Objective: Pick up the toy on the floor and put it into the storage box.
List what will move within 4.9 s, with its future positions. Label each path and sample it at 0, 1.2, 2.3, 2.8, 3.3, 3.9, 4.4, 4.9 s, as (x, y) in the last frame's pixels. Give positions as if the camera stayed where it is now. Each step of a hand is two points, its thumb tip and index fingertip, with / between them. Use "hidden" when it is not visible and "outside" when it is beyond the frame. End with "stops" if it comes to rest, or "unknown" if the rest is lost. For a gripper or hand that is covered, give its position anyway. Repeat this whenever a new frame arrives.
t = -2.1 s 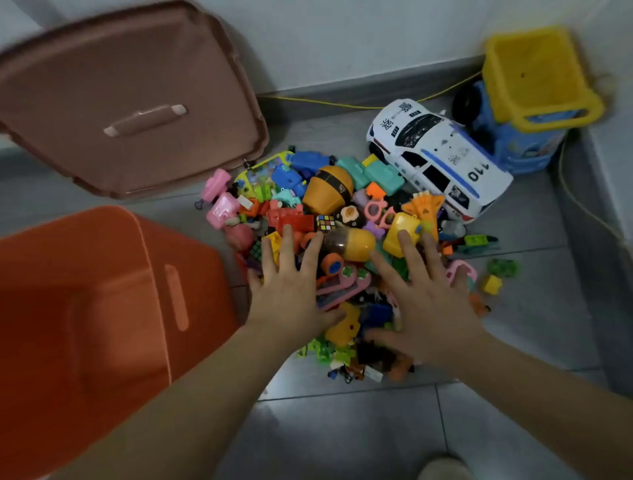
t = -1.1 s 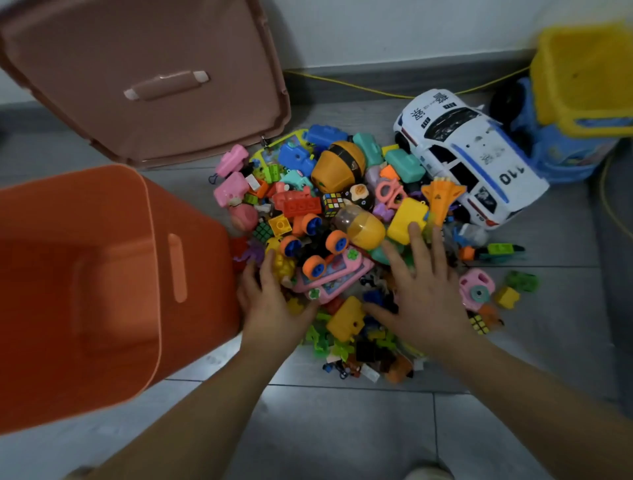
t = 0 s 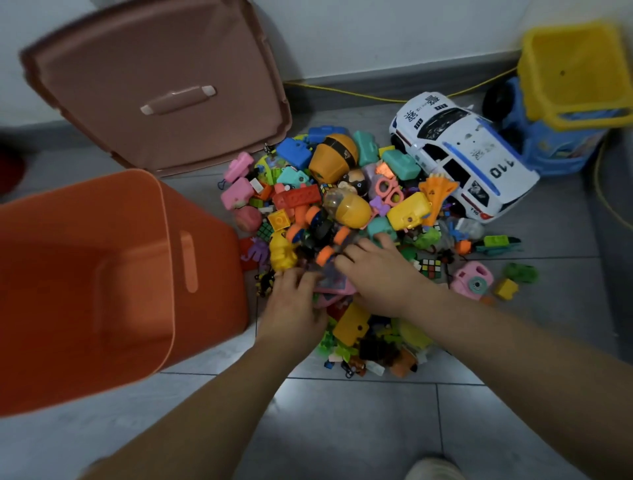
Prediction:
pink handheld water game: (329, 298) (130, 191) (140, 313) (144, 315) stops
pink handheld water game: (334, 281) (253, 177) (163, 284) (187, 285) stops
black toy car with orange wheels: (318, 234) (318, 234) (318, 234) (318, 234) (318, 234) (318, 234) (329, 256) (328, 265)
yellow and clear capsule toy: (348, 208) (348, 208) (348, 208) (348, 208) (348, 208) (348, 208) (339, 223) (343, 233)
left hand: (318, 308)/(318, 277) (166, 202)/(124, 178) (111, 303)/(82, 281) (115, 232)/(89, 195) (273, 245)/(266, 197) (338, 298)/(313, 244) (350, 282)/(315, 231) (328, 286)/(312, 255)
right hand: (357, 290)/(347, 268) (266, 218)/(246, 136) (126, 291)/(108, 251) (168, 231)/(138, 181) (334, 276)/(322, 225) (356, 276)/(347, 227) (351, 240)/(336, 197) (342, 257)/(342, 221)

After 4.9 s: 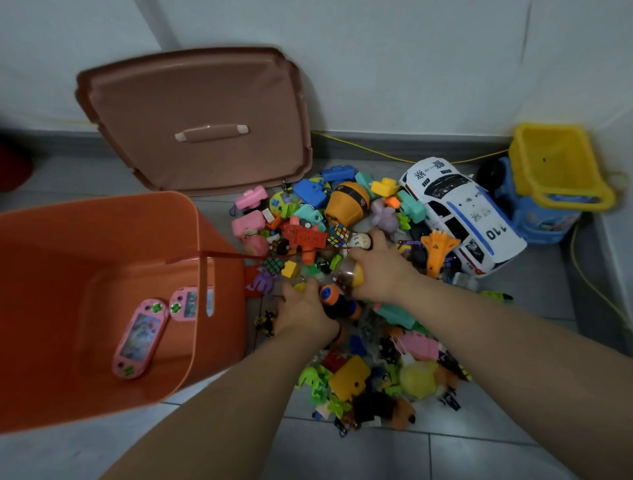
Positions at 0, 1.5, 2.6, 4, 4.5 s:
black toy car with orange wheels: (336, 302) (186, 132) (58, 226) (136, 290) (136, 290)
yellow and clear capsule toy: (351, 273) outside (32, 228) hidden (165, 359)
left hand: (332, 323)/(318, 291) (133, 138)/(73, 85) outside (261, 231)/(264, 186) (331, 322)/(323, 278)
right hand: (348, 296)/(349, 261) (120, 25)/outside outside (304, 277)/(330, 210) (369, 360)/(377, 284)

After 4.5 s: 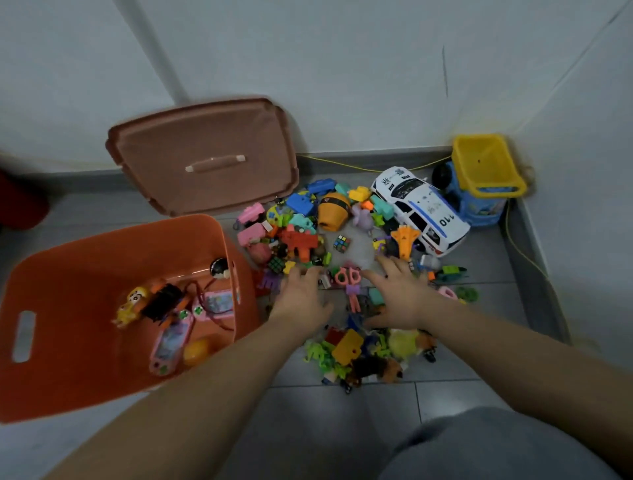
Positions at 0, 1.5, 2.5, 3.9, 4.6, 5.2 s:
handful of small toys with yellow camera: (347, 346) (331, 304) (189, 253) (207, 304) stops
orange toy barrel with black stripe: (333, 211) (333, 211) (333, 211) (333, 211) (323, 219) (327, 225)
red plastic toy: (300, 241) (300, 241) (300, 241) (300, 241) (304, 243) (316, 262)
left hand: (331, 300)/(321, 268) (332, 317)/(335, 292) (188, 276)/(173, 239) (328, 268)/(304, 231) (328, 259)/(297, 224) (315, 278)/(308, 253)
right hand: (362, 324)/(362, 269) (377, 310)/(374, 289) (205, 285)/(186, 264) (333, 267)/(343, 213) (314, 239)/(324, 201) (316, 242)/(326, 205)

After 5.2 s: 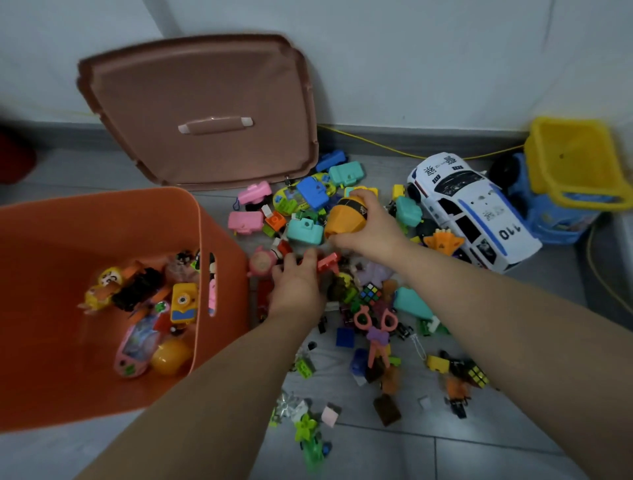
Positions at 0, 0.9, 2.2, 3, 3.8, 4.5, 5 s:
orange toy barrel with black stripe: (346, 218) (227, 141) (186, 332) stops
red plastic toy: (326, 263) (164, 150) hidden (172, 263) stops
handful of small toys with pink scissors: (377, 331) (377, 331) (377, 331) (377, 331) (365, 315) (354, 274) (353, 263)
handful of small green and white toys: (310, 438) (310, 438) (310, 438) (310, 438) (320, 398) (345, 316) (329, 296)
left hand: (322, 284)/(317, 251) (139, 198)/(122, 139) (186, 229)/(157, 170) (354, 395)/(352, 319) (343, 410)/(323, 338) (347, 322)/(332, 280) (328, 301)/(319, 278)
right hand: (328, 239)/(347, 193) (152, 208)/(205, 62) (228, 285)/(218, 190) (411, 428)/(364, 346) (371, 374)/(347, 321) (358, 310)/(352, 276) (358, 304)/(349, 266)

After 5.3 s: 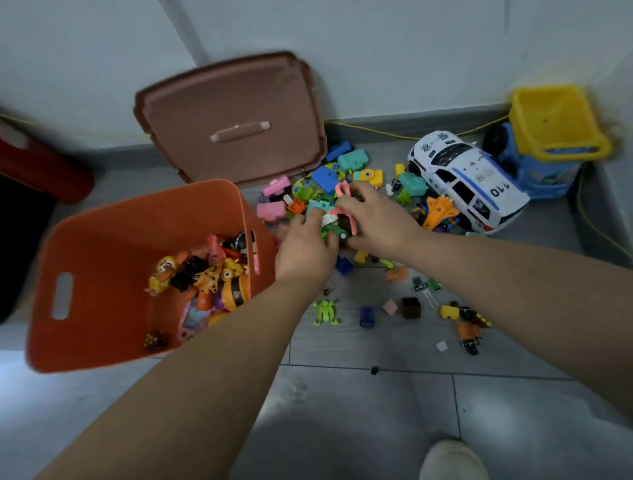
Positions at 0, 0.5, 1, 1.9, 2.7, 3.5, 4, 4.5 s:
handful of small toys with pink scissors: (345, 205) (250, 148) (121, 230) (204, 301) stops
handful of small green and white toys: (331, 225) (186, 181) (110, 263) hidden (184, 312) stops
pink toy camera: hidden hidden hidden hidden hidden (431, 296) (432, 296) (395, 292)
handful of mini puzzle cubes and trinkets: hidden hidden hidden hidden (410, 280) (410, 280) (410, 280) (375, 281)
left hand: (331, 229)/(322, 210) (175, 179)/(173, 174) (96, 263)/(86, 248) (233, 197)/(226, 165) (385, 286)/(385, 251) (395, 328)/(390, 286) (412, 348)/(378, 278) (400, 347)/(361, 279)
right hand: (346, 239)/(339, 203) (234, 189)/(225, 142) (98, 269)/(67, 206) (277, 204)/(261, 146) (458, 287)/(475, 238) (433, 300)/(446, 251) (462, 339)/(462, 274) (415, 317)/(400, 261)

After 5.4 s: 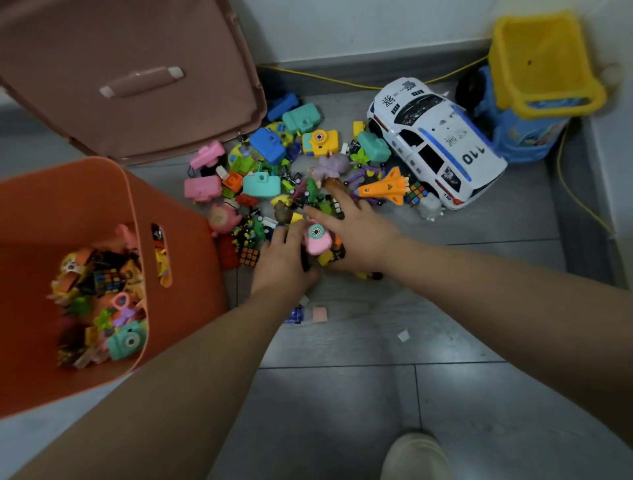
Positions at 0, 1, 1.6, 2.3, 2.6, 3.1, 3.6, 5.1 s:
pink toy camera: (318, 238) (345, 292) stops
handful of mini puzzle cubes and trinkets: (330, 247) (347, 227) (295, 155) outside outside (39, 227) (94, 275) (94, 275)
left hand: (314, 267)/(304, 219) (304, 274)/(297, 260) (236, 199)/(220, 182) outside outside outside outside (291, 225)/(230, 177)
right hand: (326, 261)/(307, 205) (345, 247)/(350, 234) (276, 171)/(279, 156) unknown

